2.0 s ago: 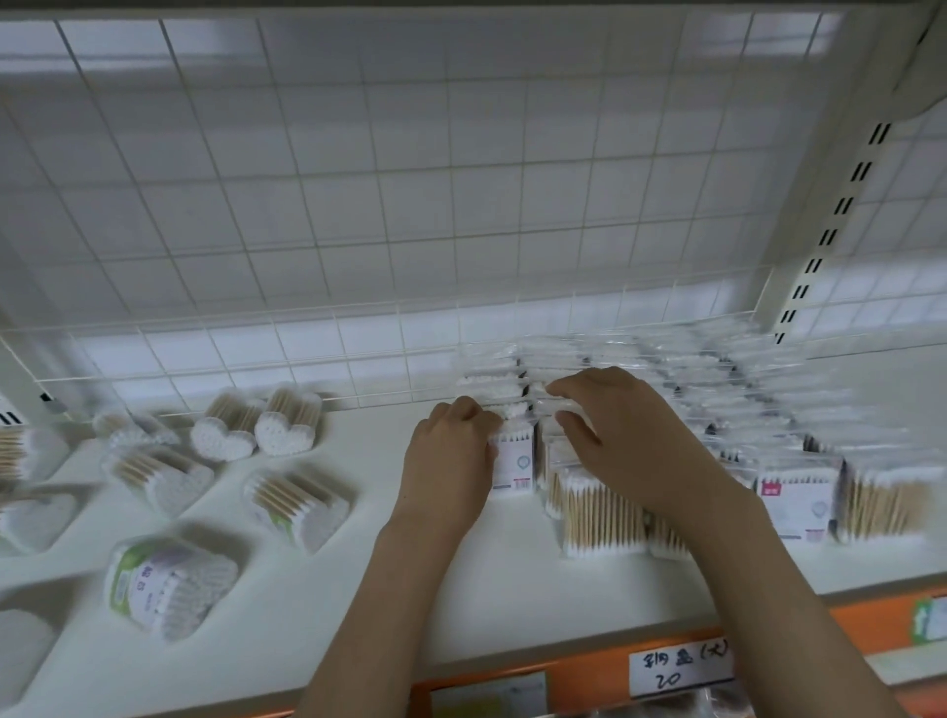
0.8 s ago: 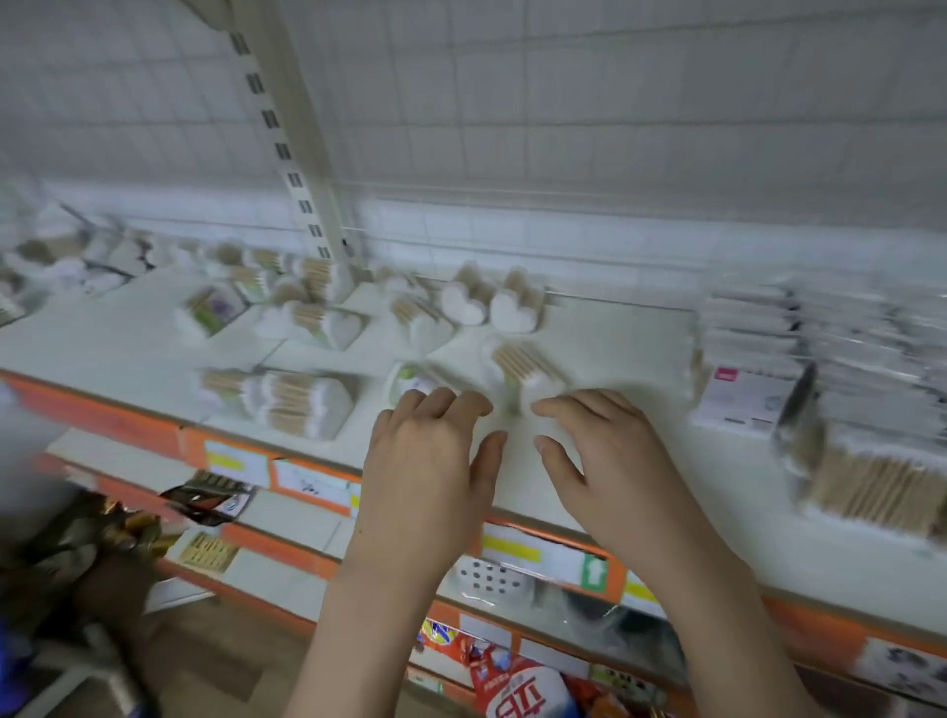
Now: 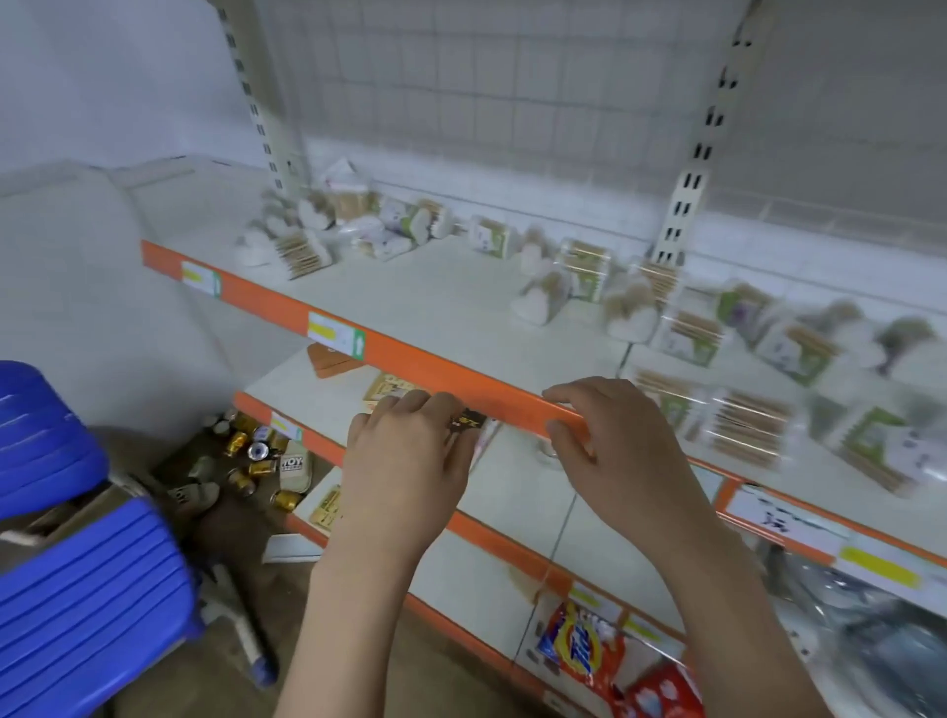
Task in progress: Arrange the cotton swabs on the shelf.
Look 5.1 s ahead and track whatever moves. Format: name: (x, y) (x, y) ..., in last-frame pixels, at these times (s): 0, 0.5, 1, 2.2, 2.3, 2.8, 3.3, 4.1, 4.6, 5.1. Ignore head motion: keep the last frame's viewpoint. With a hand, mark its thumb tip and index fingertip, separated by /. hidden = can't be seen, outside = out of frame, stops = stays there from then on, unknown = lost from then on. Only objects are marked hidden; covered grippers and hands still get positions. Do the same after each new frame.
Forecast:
flat bag of cotton swabs with pink logo: (363, 232) (363, 232) (363, 232) (364, 226) (365, 226) (364, 214) (380, 196) (491, 254) (567, 263) outside
flat bag of cotton swabs with pink logo: (388, 244) (388, 244) (388, 244) (383, 247) (383, 246) (396, 242) (439, 245) (581, 305) (682, 314) outside
left hand: (471, 418)/(463, 402) (310, 333)/(303, 321) (285, 268)/(286, 256) (348, 244)/(375, 216) (348, 243)/(377, 217) (354, 209)/(384, 193) (379, 216)/(392, 182) (487, 273)/(504, 244) (558, 287)/(580, 252) (903, 418)/outside
right hand: (551, 417)/(539, 392) (382, 321)/(375, 306) (345, 265)/(345, 253) (365, 251)/(391, 233) (370, 250)/(392, 229) (395, 241)/(405, 226) (441, 239)/(444, 246) (570, 320)/(592, 304) (665, 331)/(694, 309) outside

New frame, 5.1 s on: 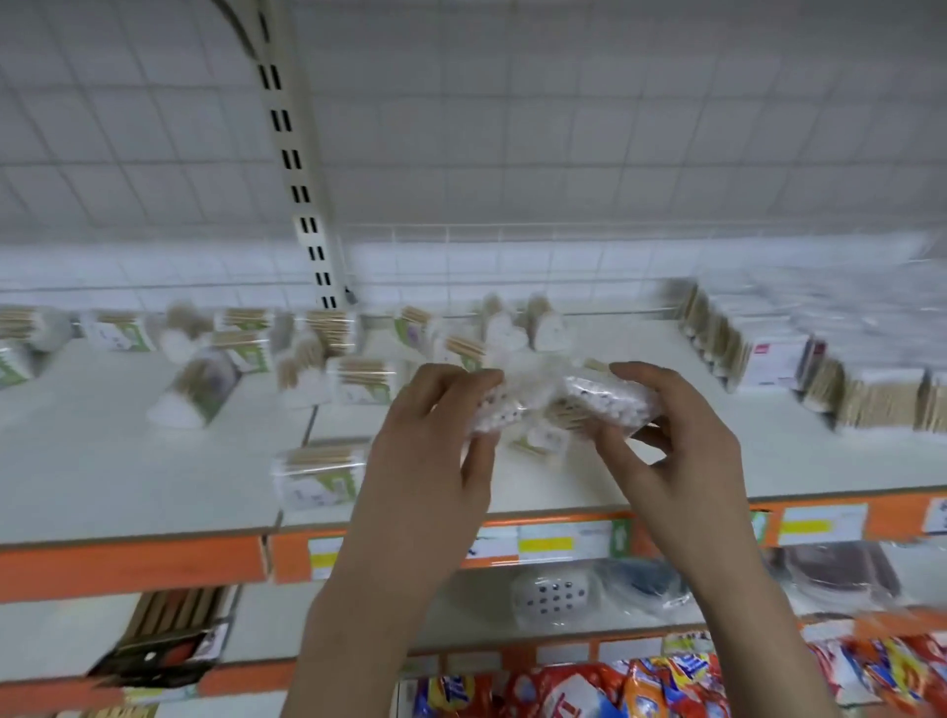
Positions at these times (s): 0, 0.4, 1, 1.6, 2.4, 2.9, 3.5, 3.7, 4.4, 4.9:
flat bag of cotton swabs with pink logo: (506, 404) (577, 406) (674, 384) (750, 380) (809, 393) (817, 390) (809, 395) stops
flat bag of cotton swabs with pink logo: (604, 400) (676, 413) (763, 401) (794, 372) (799, 351) (804, 349) hidden hidden hidden hidden
left hand: (483, 431)/(500, 378) (539, 434)/(557, 383) (650, 396)/(662, 363) (727, 391)/(738, 361) (784, 394)/(792, 364) (795, 381)/(801, 356) (689, 380)/(667, 358) (550, 405)/(527, 383) (42, 535)/(42, 497) outside
right hand: (594, 424)/(607, 370) (677, 432)/(681, 389) (774, 419)/(780, 384) (803, 389)/(808, 354) (833, 347)/(817, 318) (872, 349)/(850, 329) (761, 362)/(738, 340) (650, 381)/(626, 358) (240, 475)/(225, 441) (138, 439)/(132, 414)

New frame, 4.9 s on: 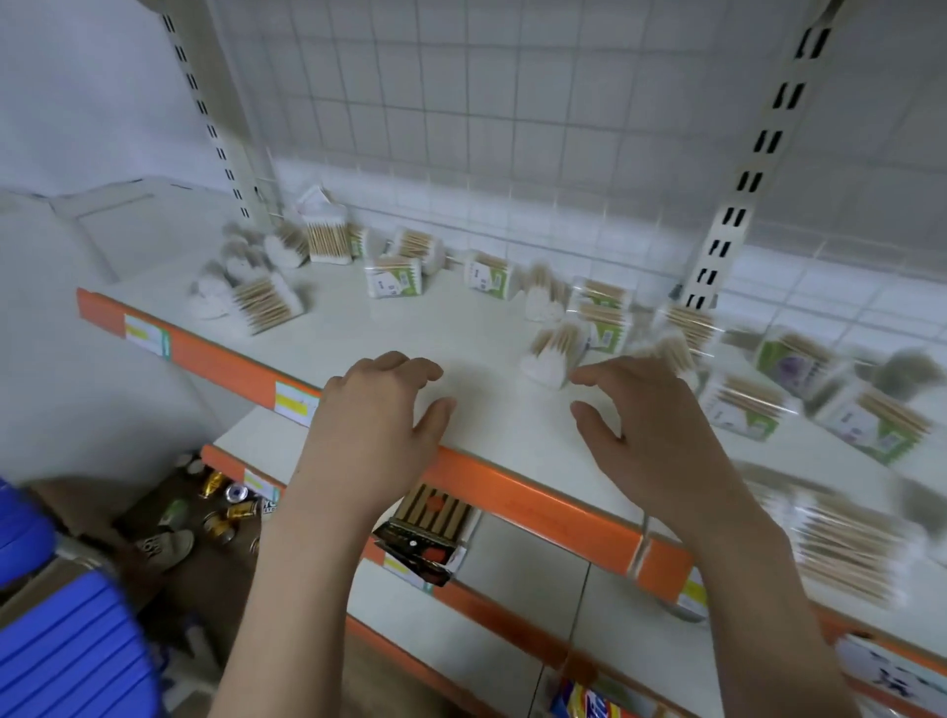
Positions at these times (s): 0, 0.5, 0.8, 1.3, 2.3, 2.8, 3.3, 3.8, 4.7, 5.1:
flat bag of cotton swabs with pink logo: (314, 201) (314, 201) (314, 201) (314, 201) (318, 201) (301, 198) (414, 270) (775, 452) outside outside
flat clear bag of cotton swabs: (329, 240) (329, 240) (329, 240) (329, 240) (323, 238) (342, 214) (489, 312) (946, 543) outside outside
left hand: (451, 392)/(442, 363) (334, 310)/(341, 294) (263, 276)/(270, 265) (241, 226)/(247, 217) (307, 205)/(300, 205) (286, 197)/(293, 178) (400, 275)/(416, 242) (737, 449)/(765, 403) outside outside
right hand: (576, 399)/(564, 370) (421, 336)/(420, 317) (339, 306)/(343, 289) (323, 248)/(329, 233) (328, 226)/(331, 210) (346, 223)/(350, 197) (492, 339)/(501, 286) (937, 585)/outside outside outside

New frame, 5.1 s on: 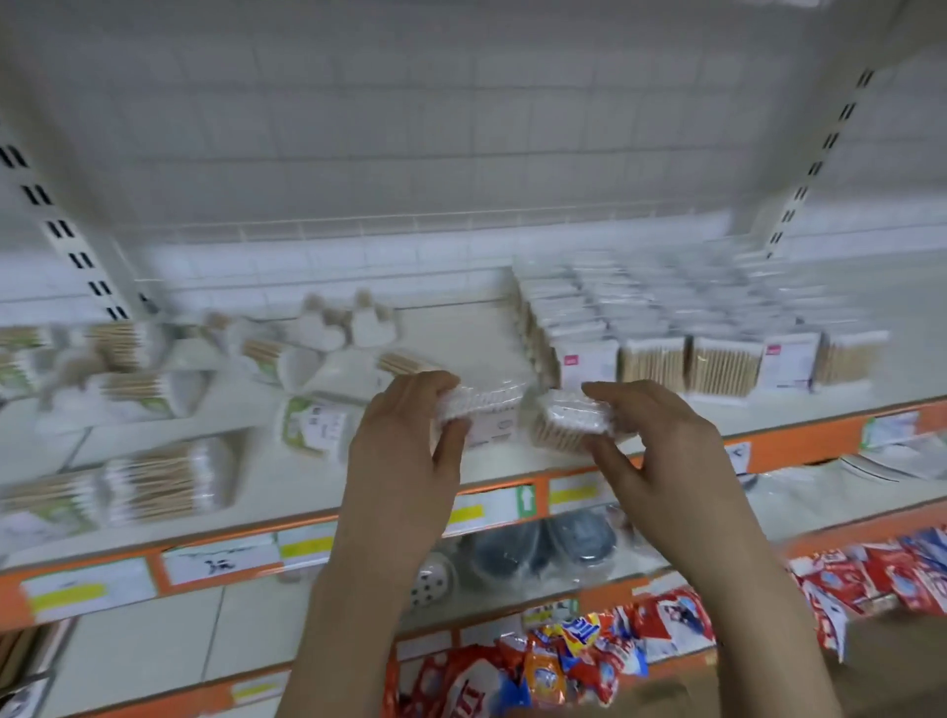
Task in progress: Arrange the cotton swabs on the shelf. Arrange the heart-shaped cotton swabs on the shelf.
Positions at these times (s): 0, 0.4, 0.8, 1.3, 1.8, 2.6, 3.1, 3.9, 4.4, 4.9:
flat bag of cotton swabs with pink logo: (482, 412) (522, 419) (534, 421) (644, 398) (604, 392) stops
flat clear bag of cotton swabs: (574, 419) (604, 423) (611, 412) (720, 394) (668, 378) (654, 378) hidden hidden hidden hidden
heart-shaped cotton swab box: (320, 324) (320, 324) (320, 324) (320, 324) (320, 324) (320, 324) (320, 324) (320, 324) (321, 329) (330, 298)
heart-shaped cotton swab box: (371, 321) (371, 321) (371, 321) (371, 321) (371, 321) (371, 321) (371, 321) (371, 321) (372, 326) (388, 290)
left hand: (457, 420)/(454, 382) (494, 422)/(495, 390) (513, 420)/(512, 389) (626, 398)/(627, 368) (582, 391)/(579, 361) (573, 401)/(544, 335) (470, 364)/(461, 330) (321, 284)/(294, 291) (329, 299)/(298, 307) (331, 285)/(311, 268)
right hand: (598, 445)/(576, 395) (623, 442)/(600, 393) (627, 427)/(603, 381) (725, 400)/(707, 367) (666, 371)/(650, 343) (660, 362)/(645, 324) (542, 350)/(534, 314) (351, 286)/(388, 283) (338, 301)/(377, 317) (368, 290)/(392, 265)

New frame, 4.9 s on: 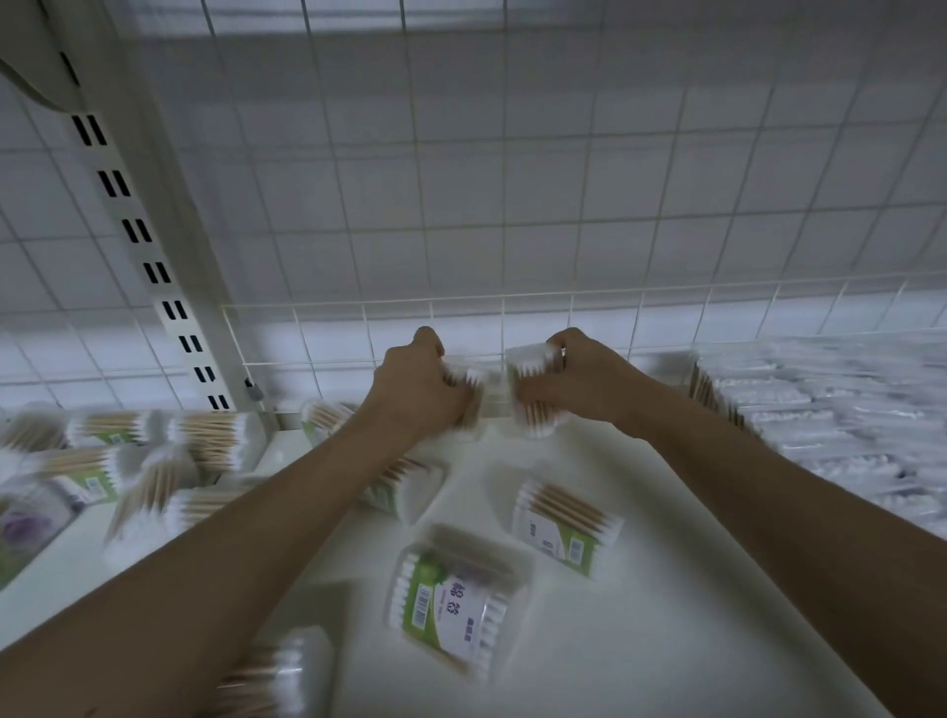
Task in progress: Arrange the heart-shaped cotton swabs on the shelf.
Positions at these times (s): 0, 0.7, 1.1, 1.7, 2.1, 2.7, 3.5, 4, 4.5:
heart-shaped cotton swab box: (402, 487) (402, 487) (402, 487) (405, 488) (399, 487) (429, 467) (483, 441) (474, 442) (468, 428)
heart-shaped cotton swab box: (567, 527) (567, 527) (567, 527) (562, 519) (565, 517) (562, 469) (542, 445) (542, 446) (542, 434)
left hand: (464, 378)/(440, 356) (473, 394)/(453, 367) (482, 406)/(444, 345) (396, 508)/(401, 459) (372, 495)/(395, 419) (405, 480)/(414, 403) (497, 431)/(482, 401) (463, 473)/(454, 416) (266, 535)/(322, 446)
right hand: (513, 388)/(539, 354) (508, 422)/(536, 364) (505, 429)/(551, 358) (552, 509)/(552, 460) (551, 577)/(560, 464) (553, 503)/(578, 423) (531, 445)/(536, 393) (517, 464)/(515, 422) (430, 634)/(431, 524)

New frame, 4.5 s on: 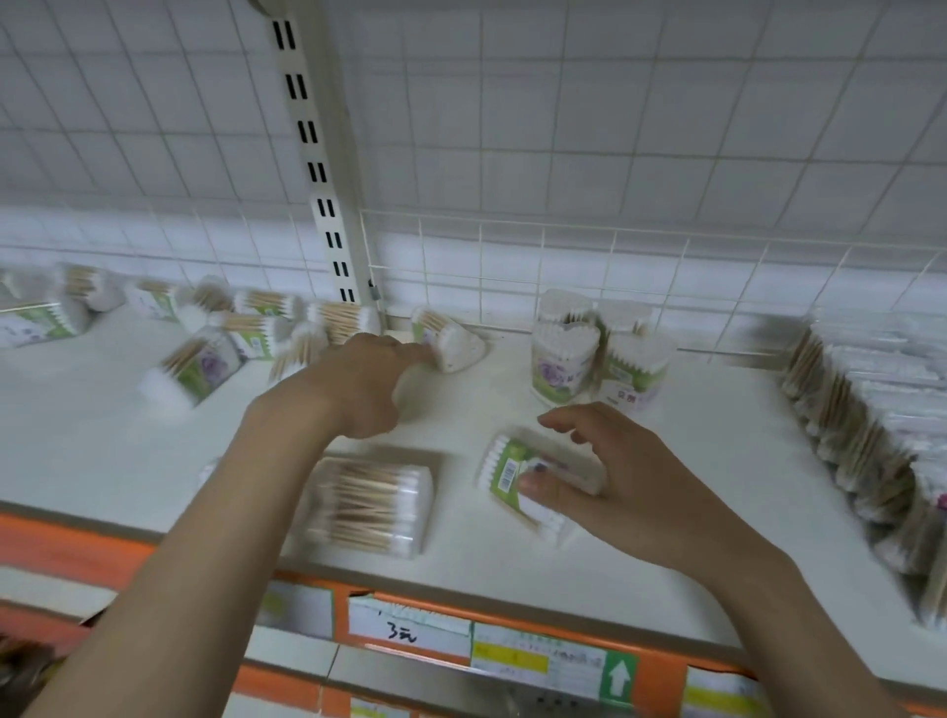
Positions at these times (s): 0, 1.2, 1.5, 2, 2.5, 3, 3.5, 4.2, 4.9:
heart-shaped cotton swab box: (533, 483) (652, 429) (648, 426) (647, 411) stops
heart-shaped cotton swab box: hidden (583, 420) (584, 416) (568, 405) stops
heart-shaped cotton swab box: (258, 488) (258, 488) (258, 488) (258, 488) (272, 504) (302, 503) (545, 470) (597, 476) (559, 486)
heart-shaped cotton swab box: (370, 505) (370, 505) (370, 505) (367, 506) (364, 508) (410, 501) (668, 485) (682, 499) hidden
left hand: (384, 403)/(431, 344) (576, 412)/(599, 385) (565, 403)/(599, 364) (486, 400)/(512, 348) (260, 501)/(288, 407) (305, 520)/(288, 445) (542, 497)/(546, 385) (591, 497)/(614, 419) (425, 401)/(425, 350)
right hand: (522, 484)/(524, 415) (644, 441)/(641, 362) (633, 434)/(634, 363) (583, 394)/(589, 337) (384, 494)/(405, 433) (412, 525)/(429, 448) (653, 495)/(667, 425) (657, 508)/(658, 445) (490, 381)/(492, 347)

